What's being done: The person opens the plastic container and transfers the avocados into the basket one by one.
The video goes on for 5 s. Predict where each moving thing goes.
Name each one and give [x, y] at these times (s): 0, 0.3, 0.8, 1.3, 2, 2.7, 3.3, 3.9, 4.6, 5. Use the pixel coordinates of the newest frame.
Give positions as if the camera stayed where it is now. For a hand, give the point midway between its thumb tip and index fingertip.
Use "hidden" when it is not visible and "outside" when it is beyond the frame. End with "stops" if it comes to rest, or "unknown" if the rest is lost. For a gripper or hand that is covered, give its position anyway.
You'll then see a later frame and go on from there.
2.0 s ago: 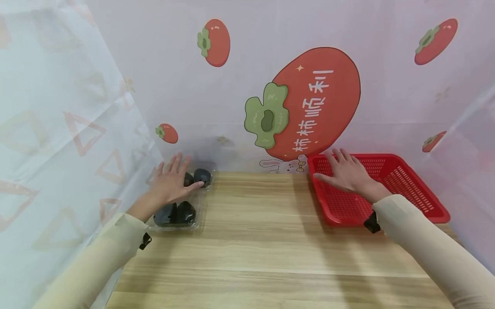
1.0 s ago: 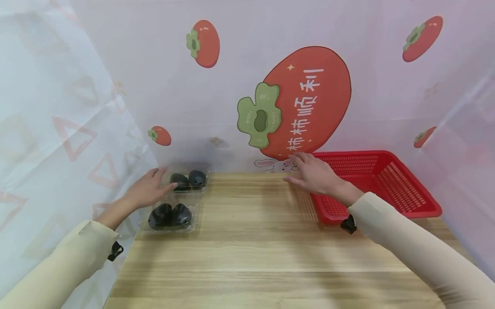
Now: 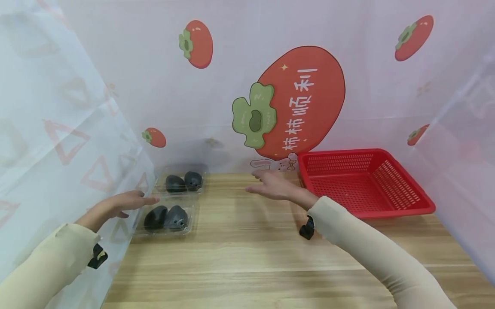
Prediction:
clear plastic clamshell container with two avocados: [166, 218] [166, 218] [166, 218] [166, 218] [167, 218] [168, 219] [186, 216] [211, 211] [236, 207] [245, 206]
left hand: [148, 198] [149, 202] [149, 206] [151, 211] [151, 211] [153, 212] [170, 211] [190, 207] [215, 202] [223, 200]
right hand: [248, 181] [237, 189] [214, 201] [201, 211] [187, 212] [188, 218] [205, 214] [230, 209] [256, 204] [265, 204]

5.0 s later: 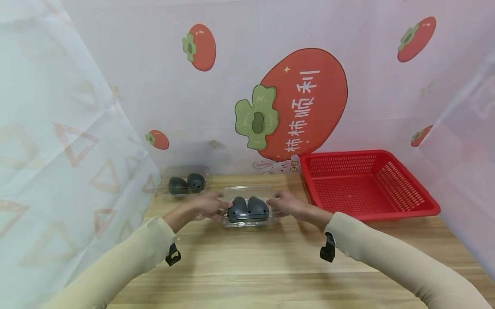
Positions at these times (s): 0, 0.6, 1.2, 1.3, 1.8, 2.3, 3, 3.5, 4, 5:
left hand: [226, 202] [233, 203] [236, 205] [236, 206] [229, 199] [237, 188] [253, 194] [268, 207] [278, 218] [282, 225]
right hand: [268, 205] [275, 206] [278, 203] [277, 204] [280, 204] [286, 209] [287, 223] [285, 230] stops

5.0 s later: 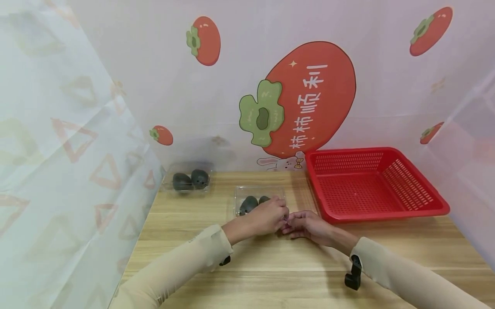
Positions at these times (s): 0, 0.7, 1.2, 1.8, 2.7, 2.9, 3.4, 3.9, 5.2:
left hand: [286, 223] [285, 222] [286, 221] [287, 220] [287, 219] [286, 220] [289, 219] [282, 211] [226, 205]
right hand: [286, 226] [286, 225] [287, 224] [286, 224] [287, 223] [286, 223] [286, 222] [289, 228] [270, 235]

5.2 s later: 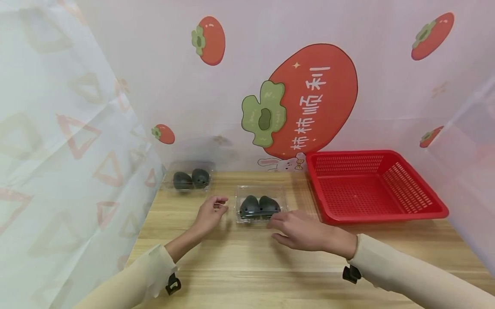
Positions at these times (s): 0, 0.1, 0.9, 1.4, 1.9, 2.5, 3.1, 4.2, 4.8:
left hand: [226, 205] [226, 206] [234, 222] stops
right hand: [270, 235] [267, 232] [249, 214] [243, 218] [240, 222] [239, 222] stops

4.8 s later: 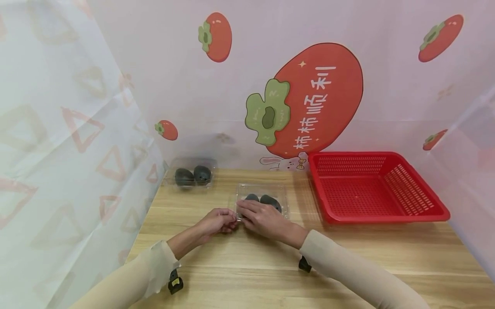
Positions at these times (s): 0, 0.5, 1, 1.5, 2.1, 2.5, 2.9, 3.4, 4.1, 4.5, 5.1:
left hand: [237, 221] [237, 221] [237, 224] [234, 226] [234, 219] [235, 210] [241, 208] unknown
right hand: [239, 217] [247, 213] [256, 210] [261, 204] [260, 194] [262, 188] [264, 184] [269, 177] [275, 171] [280, 169] [282, 169]

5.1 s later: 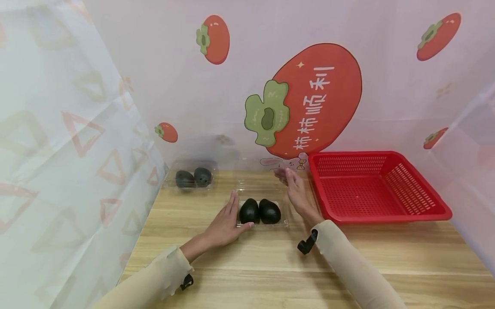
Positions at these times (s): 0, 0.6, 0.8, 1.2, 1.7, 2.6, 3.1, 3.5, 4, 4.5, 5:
right hand: [282, 170] [281, 174] [281, 176] [281, 179] [281, 181] [281, 184] [281, 183] [281, 181] [283, 178] [273, 179] [268, 192]

